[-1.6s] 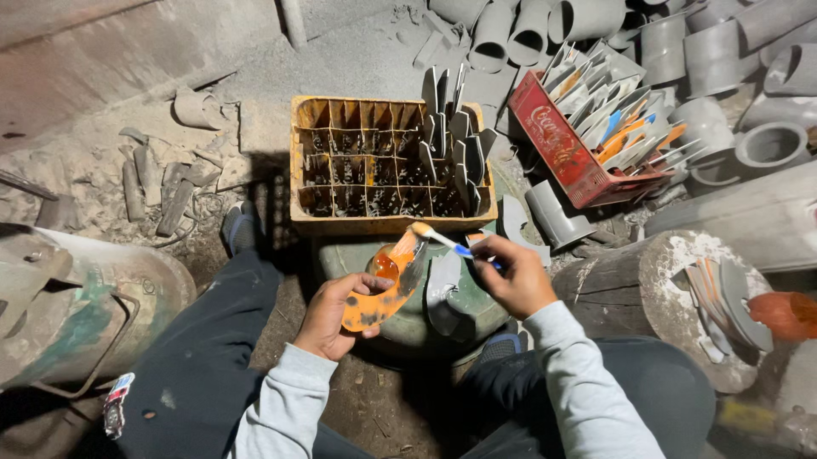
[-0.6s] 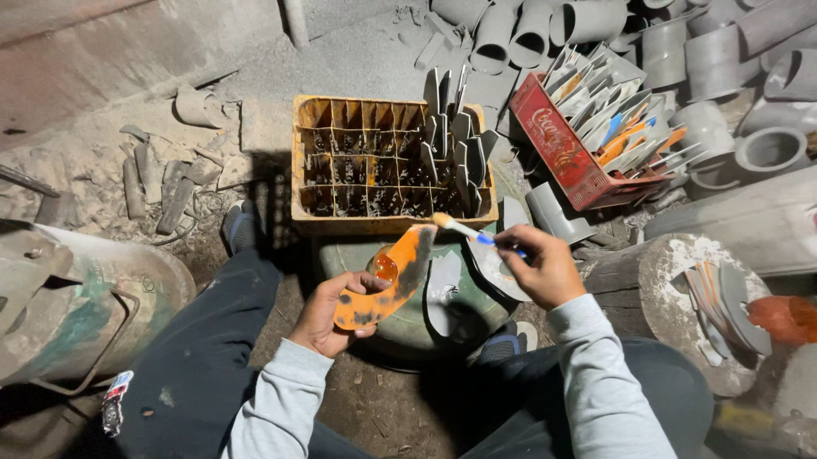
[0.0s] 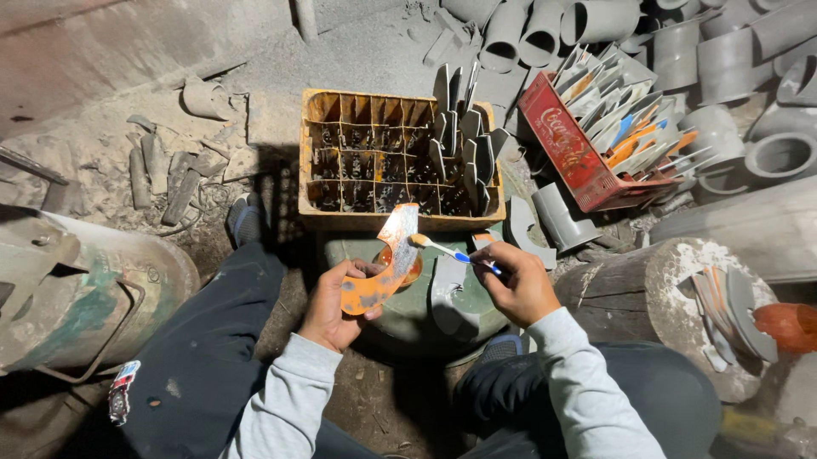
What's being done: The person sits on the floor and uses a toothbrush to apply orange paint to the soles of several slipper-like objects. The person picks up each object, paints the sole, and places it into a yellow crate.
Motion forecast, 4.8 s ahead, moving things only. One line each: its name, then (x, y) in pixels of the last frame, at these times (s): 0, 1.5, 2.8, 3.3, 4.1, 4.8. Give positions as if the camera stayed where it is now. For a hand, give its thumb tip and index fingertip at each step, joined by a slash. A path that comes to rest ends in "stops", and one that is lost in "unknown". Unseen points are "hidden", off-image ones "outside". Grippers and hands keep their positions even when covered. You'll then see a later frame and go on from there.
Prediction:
blue and white toothbrush: (454, 254) (513, 248) (437, 267) (439, 315) (453, 262) (469, 249)
curved orange piece with dark patches: (393, 273) (418, 309) (367, 254) (372, 259) (411, 270) (407, 268)
left hand: (357, 271)/(366, 272) (386, 294)/(439, 315) (366, 282)/(354, 263) (367, 268)/(379, 264) (389, 272)/(424, 273) (385, 273)/(421, 269)
right hand: (480, 275)/(472, 262) (500, 278)/(506, 285) (457, 275)/(453, 269) (462, 314)/(459, 307) (476, 277)/(474, 265) (490, 268)/(486, 255)

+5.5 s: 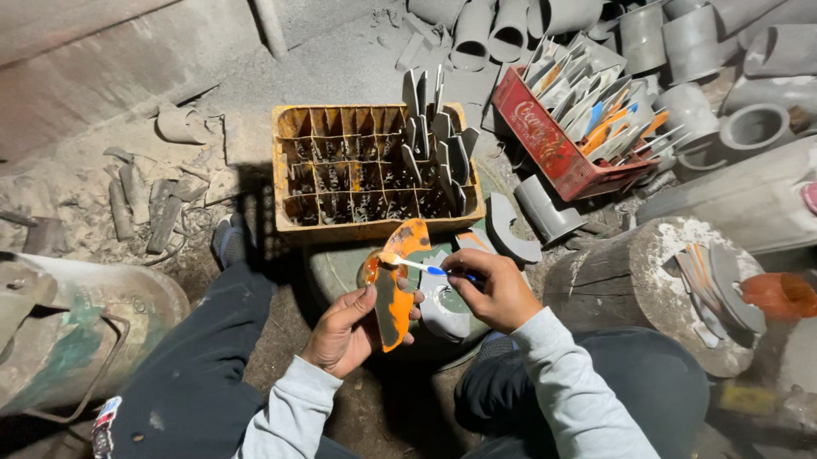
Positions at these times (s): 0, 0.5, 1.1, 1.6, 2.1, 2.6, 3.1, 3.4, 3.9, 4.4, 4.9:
blue and white toothbrush: (428, 269) (457, 243) (458, 252) (469, 238) (464, 242) (442, 261) (458, 248) (456, 245) (421, 270) (435, 329) (441, 249)
curved orange piece with dark patches: (389, 280) (386, 277) (381, 275) (380, 272) (383, 273) (381, 272) (379, 276) (354, 253) (367, 265) (367, 260) (384, 272)
left hand: (367, 286)/(403, 282) (367, 289)/(401, 283) (358, 281)/(397, 273) (359, 282)/(396, 275) (360, 280)/(397, 272) (358, 279)/(398, 272) (361, 290)/(396, 275) (339, 285)/(364, 273) (356, 299)/(345, 270) (358, 296)/(344, 264) (359, 315)/(361, 275)
right hand: (458, 273)/(452, 262) (474, 258)/(471, 247) (485, 263)/(481, 253) (491, 253)/(488, 243) (489, 254)/(484, 244) (475, 265)/(468, 254) (482, 260)/(476, 250) (473, 257)/(472, 250) (433, 279)/(427, 268) (459, 323)/(452, 319) (461, 270)/(458, 257)

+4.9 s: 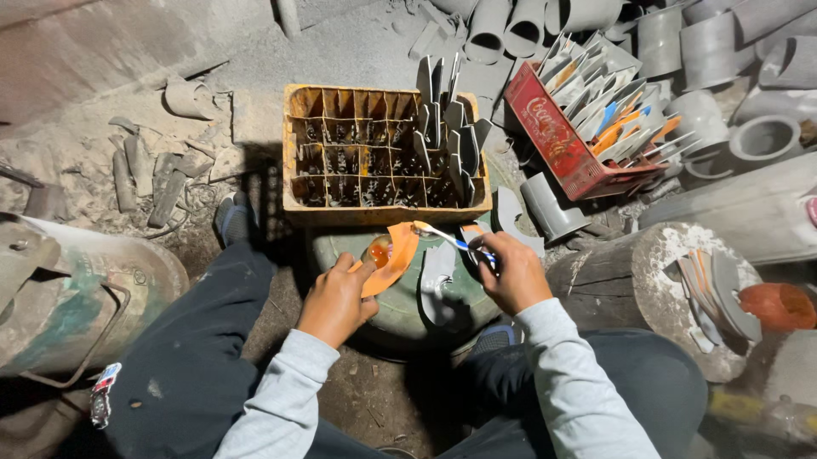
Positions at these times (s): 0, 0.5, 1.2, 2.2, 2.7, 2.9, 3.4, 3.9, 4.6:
blue and white toothbrush: (456, 244) (449, 270) (451, 257) (438, 273) (433, 290) (457, 257) (469, 238) (427, 251) (439, 311)
curved orange piece with dark patches: (397, 263) (404, 267) (416, 277) (401, 265) (402, 263) (414, 275) (420, 276) (402, 253) (422, 340)
left hand: (369, 304)/(373, 264) (375, 306)/(382, 270) (382, 314)/(393, 277) (379, 306)/(380, 270) (381, 303)/(381, 267) (382, 313)/(389, 279) (381, 316)/(390, 279) (403, 291)/(413, 270) (367, 324)/(392, 291)
right hand: (474, 266)/(472, 252) (479, 282)/(469, 266) (483, 269)/(476, 254) (465, 289)/(459, 274) (468, 296)/(459, 278) (488, 269)/(479, 255) (496, 252)/(490, 239) (411, 315)/(418, 267) (476, 377)/(448, 344)

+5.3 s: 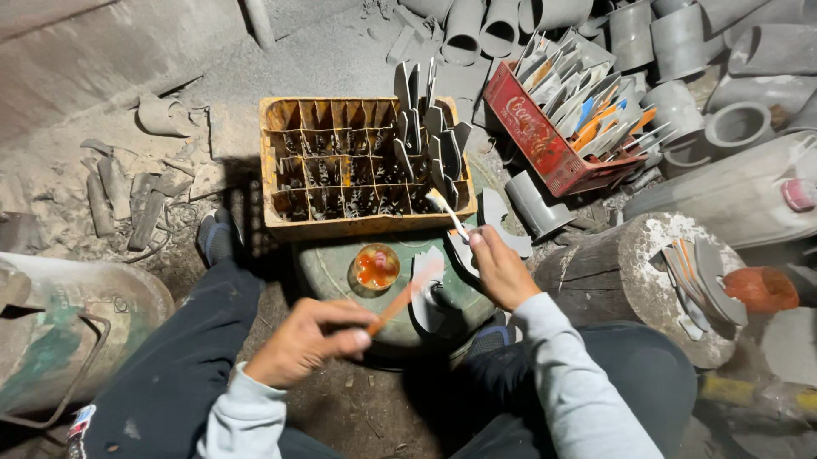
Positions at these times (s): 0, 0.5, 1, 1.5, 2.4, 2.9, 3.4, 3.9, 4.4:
blue and white toothbrush: (456, 223) (405, 271) (434, 235) (433, 239) (449, 240) (477, 218) (451, 256) (432, 253) (439, 252)
curved orange piece with dark patches: (403, 298) (355, 248) (354, 257) (373, 268) (369, 274) (370, 275) (364, 266) (369, 270) (378, 279)
left hand: (367, 344)/(381, 328) (335, 289)/(331, 274) (331, 273)/(354, 265) (350, 279)/(380, 275) (345, 281)/(379, 286) (345, 284)/(380, 287) (338, 274)/(373, 271) (350, 278)/(380, 276) (356, 287)/(389, 286)
right hand: (467, 245)/(458, 246) (425, 274)/(416, 267) (454, 259)/(448, 253) (448, 264)/(441, 249) (473, 258)/(466, 244) (495, 235)/(495, 222) (473, 274)/(466, 263) (456, 273)/(450, 260) (465, 265)/(457, 252)

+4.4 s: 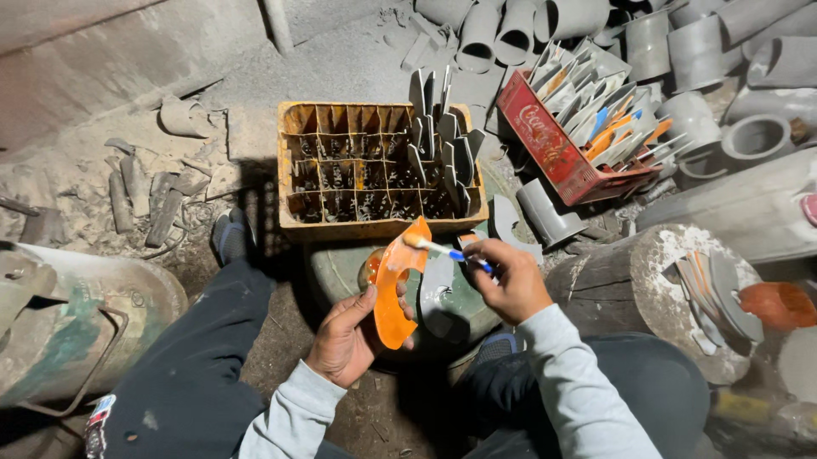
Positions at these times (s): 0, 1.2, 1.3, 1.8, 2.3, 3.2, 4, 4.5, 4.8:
blue and white toothbrush: (451, 254) (452, 271) (457, 265) (463, 262) (513, 222) (495, 168) (422, 126) (420, 136) (418, 141)
curved orange piece with dark patches: (389, 279) (392, 281) (396, 284) (390, 276) (397, 257) (458, 217) (428, 145) (426, 156) hidden
left hand: (368, 286)/(400, 287) (370, 286)/(402, 291) (377, 290)/(407, 296) (368, 284)/(401, 286) (394, 307)/(404, 299) (388, 287)/(354, 229) (395, 283)/(372, 245) (396, 288)/(376, 253) (395, 289)/(376, 255)
right hand: (477, 268)/(469, 254) (483, 276)/(477, 264) (480, 274)/(473, 262) (490, 275)/(481, 262) (496, 260)/(492, 233) (465, 214)/(461, 191) (437, 164)/(428, 150) (435, 167)/(431, 138) (428, 167)/(437, 145)

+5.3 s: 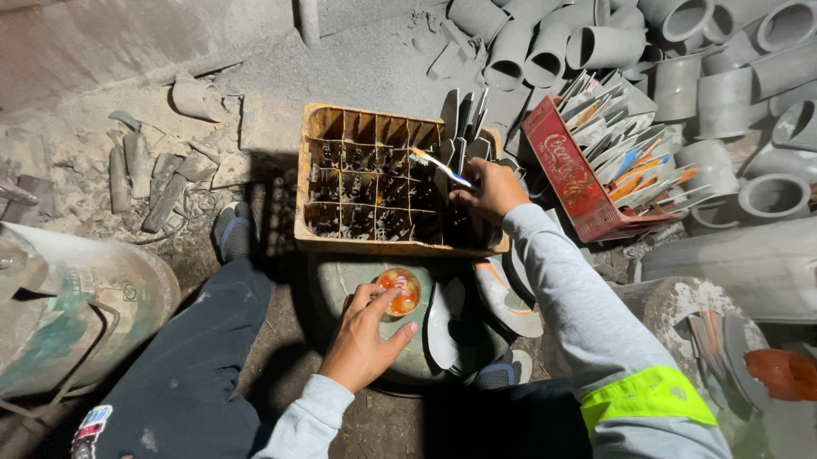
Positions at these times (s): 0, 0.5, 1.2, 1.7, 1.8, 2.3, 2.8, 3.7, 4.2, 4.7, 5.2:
blue and white toothbrush: (447, 171) (471, 136) (536, 261) (529, 257) (533, 253) (536, 249) (422, 292) (453, 341) (440, 307) (414, 315) (457, 286)
curved light gray piece: (440, 323) (440, 323) (442, 314) (485, 312) (482, 310) (473, 317) (318, 273) (342, 289) (370, 302) stops
left hand: (414, 327)/(395, 291) (412, 320)/(403, 293) (444, 319)/(426, 317) (478, 322)/(464, 324) (496, 329)/(479, 329) (482, 349)/(464, 330) (319, 300)/(318, 281) (308, 282)/(341, 279) (342, 293)/(367, 291) (350, 297)/(375, 299) (346, 292)/(369, 294)
right hand: (453, 196)/(466, 175) (456, 181)/(477, 166) (528, 294)/(542, 281) (524, 280)/(532, 279) (525, 279)/(533, 280) (551, 273)/(554, 262) (439, 313)/(438, 295) (458, 348)/(457, 340) (461, 325)/(461, 312) (442, 330)/(440, 314) (477, 309)/(476, 292)

